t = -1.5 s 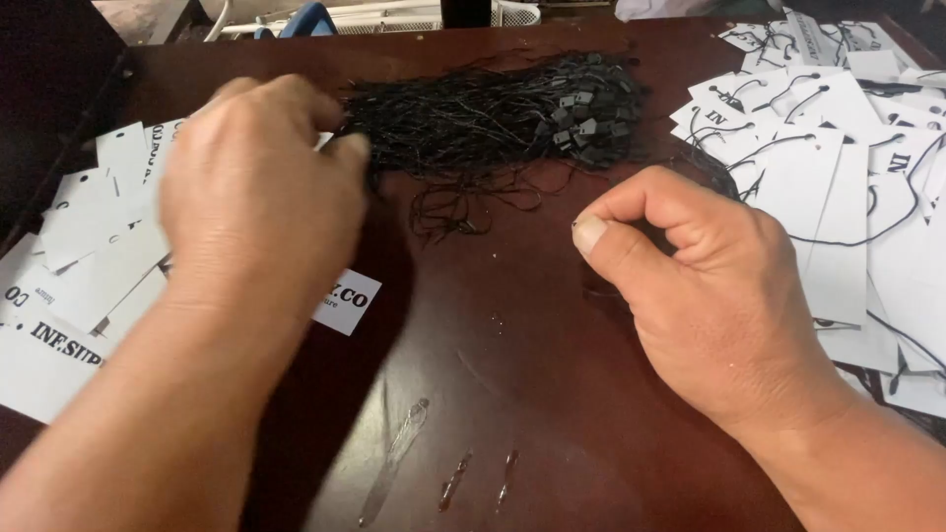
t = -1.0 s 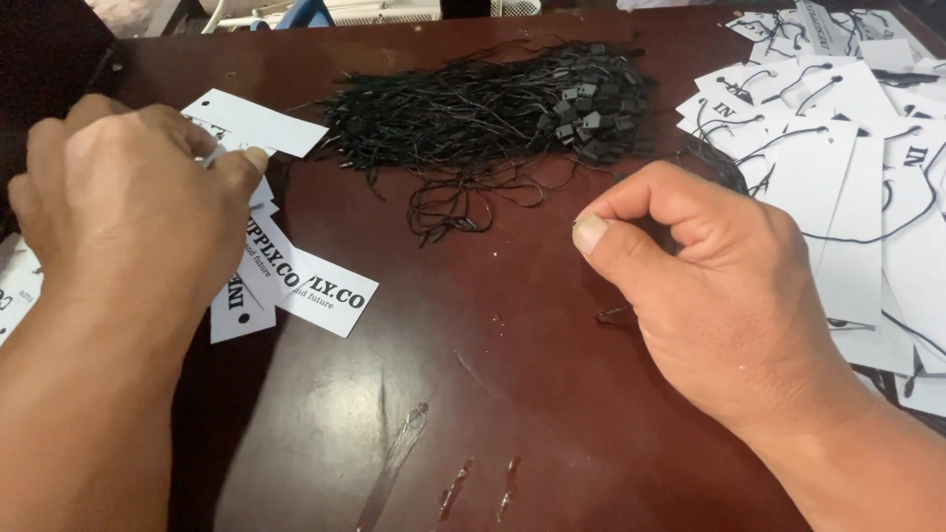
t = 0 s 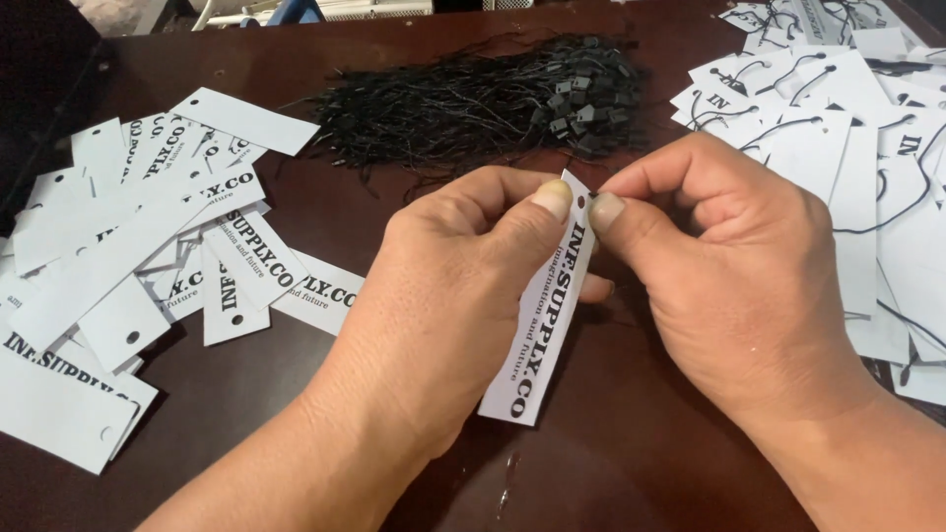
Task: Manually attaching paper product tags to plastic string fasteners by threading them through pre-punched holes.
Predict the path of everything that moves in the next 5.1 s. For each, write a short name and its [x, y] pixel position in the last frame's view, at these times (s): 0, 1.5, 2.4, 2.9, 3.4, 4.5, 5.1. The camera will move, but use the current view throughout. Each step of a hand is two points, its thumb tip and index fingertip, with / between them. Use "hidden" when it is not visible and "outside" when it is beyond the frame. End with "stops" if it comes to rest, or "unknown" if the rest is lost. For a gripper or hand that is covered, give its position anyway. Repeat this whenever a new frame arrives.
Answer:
white printed paper tag: [544, 303] [637, 305] [745, 176] [940, 123] outside hidden hidden
black string fastener: [593, 197] [597, 226] [712, 136] [810, 125] hidden hidden hidden
left hand: [568, 184]/[593, 217] [547, 205]/[542, 231] [525, 230]/[497, 253] [608, 271]/[576, 286] [534, 210]/[517, 239] [325, 134]/[333, 148] [289, 114]/[291, 126]
right hand: [604, 204]/[608, 214] [599, 243]/[573, 233] [783, 154]/[796, 91] outside/[937, 61] unknown

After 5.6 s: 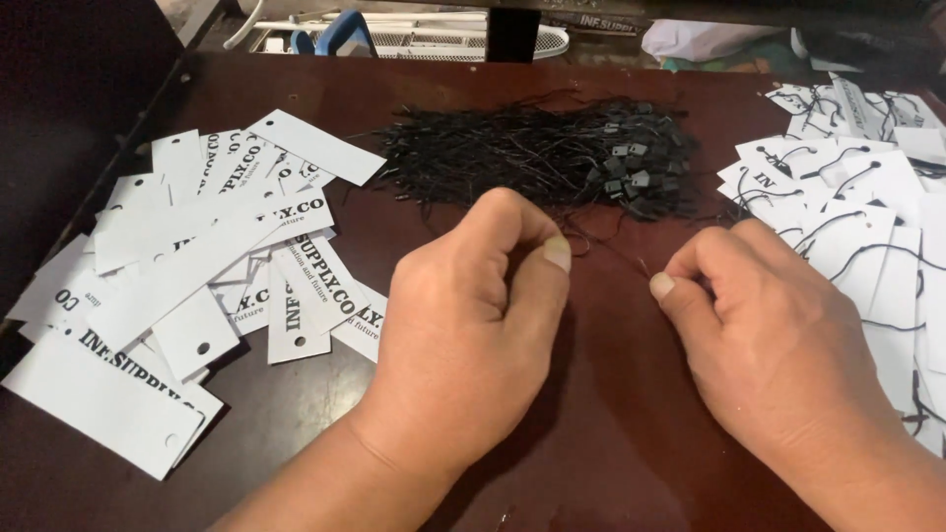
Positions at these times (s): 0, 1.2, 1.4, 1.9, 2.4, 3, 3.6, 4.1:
white printed paper tag: [183, 270] [183, 270] [183, 270] [183, 270] [183, 270] [183, 270] [183, 270] [209, 219]
black string fastener: [613, 251] [660, 312] [648, 320] [646, 302] [627, 237] [611, 298] [604, 319] [600, 324]
left hand: [546, 252]/[545, 270] [626, 304]/[649, 304] [612, 278]/[616, 283] [626, 298]/[625, 290] [508, 234]/[520, 226] [624, 309]/[627, 232] [504, 224]/[489, 202] [260, 219]/[197, 205]
right hand: [665, 283]/[685, 301] [644, 323]/[642, 295] [691, 279]/[675, 292] [660, 313]/[651, 324] [774, 249]/[724, 275] [628, 342]/[624, 304] [625, 323]/[624, 342] [626, 322]/[629, 336]

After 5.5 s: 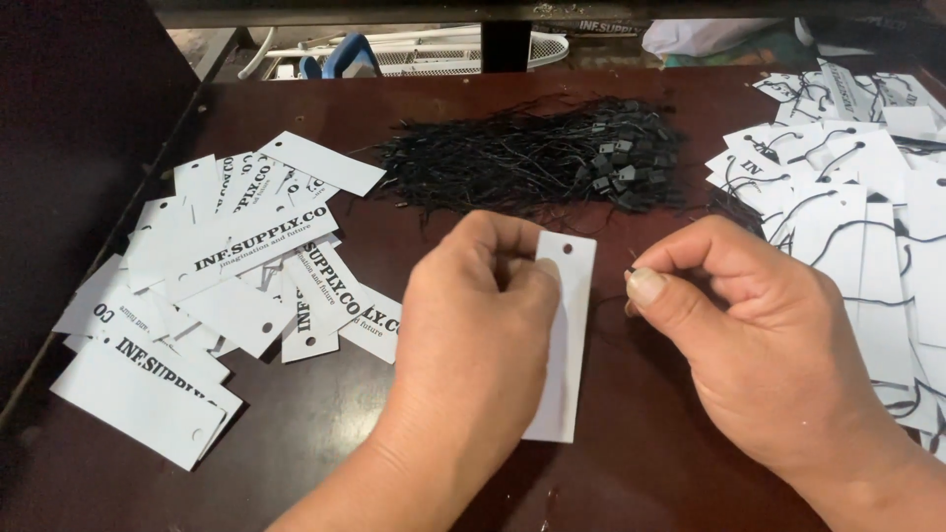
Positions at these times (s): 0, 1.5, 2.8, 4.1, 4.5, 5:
white printed paper tag: [560, 337] [579, 364] [724, 388] [684, 379] stops
black string fastener: [628, 281] [610, 282] hidden [631, 278] [638, 301] [647, 299]
left hand: [534, 270]/[548, 259] [601, 288]/[623, 284] [613, 279]/[600, 307] [622, 284]/[587, 304] [625, 281]/[590, 279] [613, 291]/[598, 308]
right hand: [637, 281]/[640, 296] [634, 298]/[638, 310] [670, 270]/[618, 309] [640, 297]/[617, 289] [635, 296]/[612, 288] [645, 294]/[618, 293]

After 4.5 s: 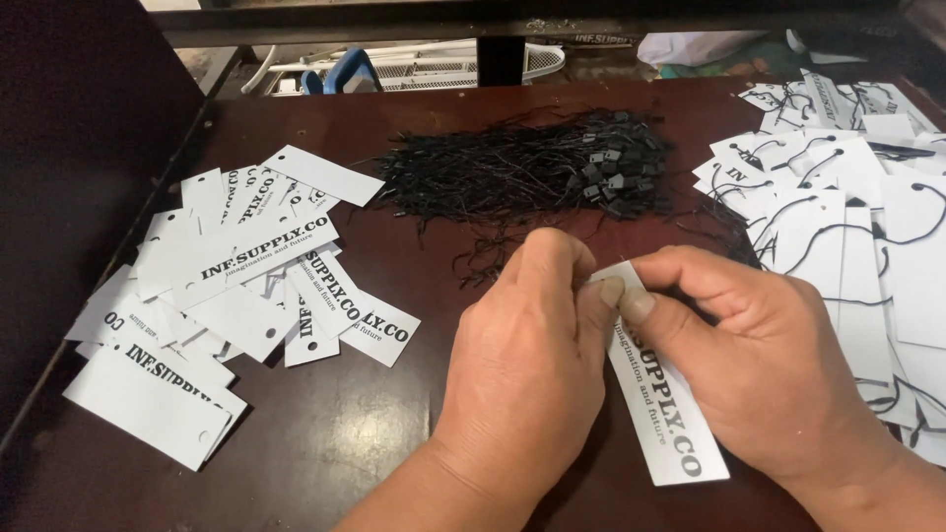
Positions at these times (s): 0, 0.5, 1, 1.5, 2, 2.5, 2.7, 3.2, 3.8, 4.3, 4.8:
white printed paper tag: [661, 378] [666, 374] [701, 314] [834, 265] stops
black string fastener: [615, 300] [622, 298] [666, 241] [804, 229] [795, 210] stops
left hand: [609, 283]/[577, 283] [598, 293]/[583, 309] [585, 298]/[565, 325] [675, 440]/[661, 447] [536, 266]/[534, 298] [497, 257]/[494, 290] [501, 266]/[499, 292] [493, 266]/[497, 284] [498, 271]/[501, 283] stops
right hand: [620, 298]/[599, 291] [630, 296]/[605, 296] [719, 247]/[717, 205] [856, 203]/[866, 190] [862, 188]/[850, 168] [671, 265]/[646, 261] [663, 271]/[641, 264] [634, 267]/[628, 215] [647, 240]/[659, 206] [651, 233]/[657, 220] [648, 236]/[658, 237]

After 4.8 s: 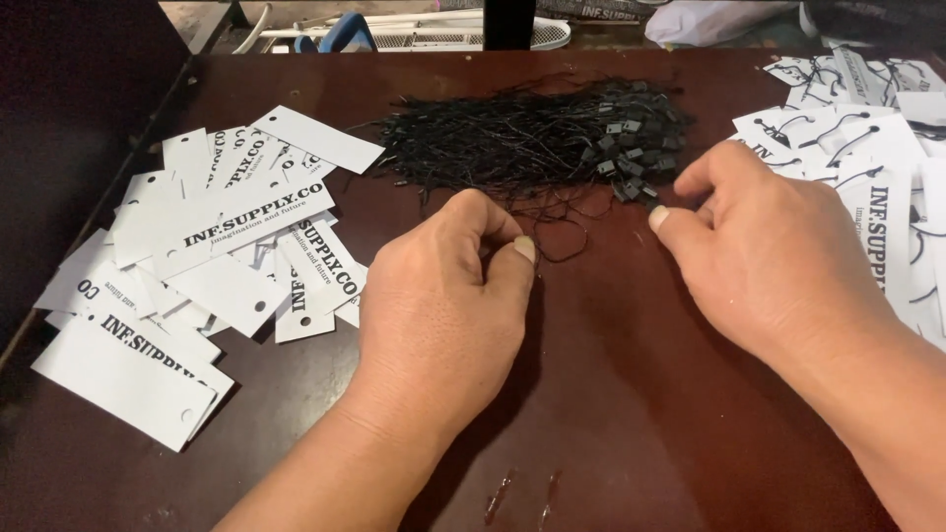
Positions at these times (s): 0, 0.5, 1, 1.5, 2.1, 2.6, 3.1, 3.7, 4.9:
black string fastener: hidden [645, 202] [640, 215] [661, 222] [684, 211] [668, 220] [707, 182] [678, 260] [632, 271]
left hand: [513, 246]/[514, 260] [517, 247]/[514, 262] [545, 258]/[536, 267] [644, 241]/[644, 231] [649, 229]/[652, 224] [645, 224]/[650, 221] [611, 192]/[618, 198] [651, 246]/[635, 233] [348, 192]/[328, 176]
right hand: [670, 215]/[678, 216] [660, 214]/[685, 236] [670, 226]/[684, 247] [677, 231]/[674, 222] [724, 204]/[722, 193] [672, 241]/[655, 219] [821, 192]/[776, 191] [733, 231]/[736, 196] [646, 276]/[651, 296]

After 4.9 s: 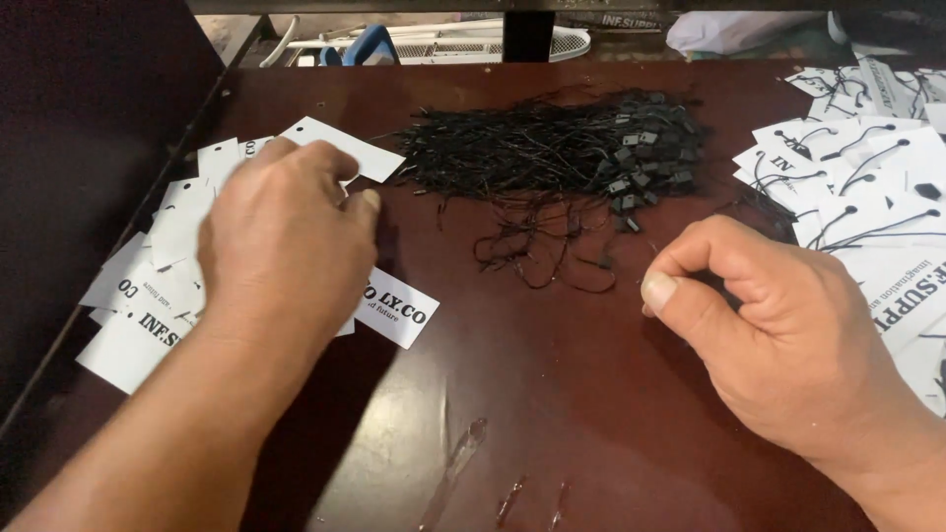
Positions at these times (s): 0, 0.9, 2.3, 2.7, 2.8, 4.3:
white printed paper tag: hidden [275, 162] [685, 280] [664, 284] [652, 309] [679, 297]
black string fastener: [646, 281] [644, 282] [690, 248] [681, 237] [679, 233] [608, 222]
left hand: [369, 199]/[351, 184] [244, 173]/[264, 138] [641, 310]/[632, 276] [653, 256]/[700, 249] [655, 263]/[706, 249] [565, 222]/[541, 236]
right hand: [660, 285]/[666, 305] [662, 282]/[664, 299] [702, 243]/[701, 260] [695, 235]/[698, 255] [693, 242]/[694, 262] [682, 251]/[696, 211]

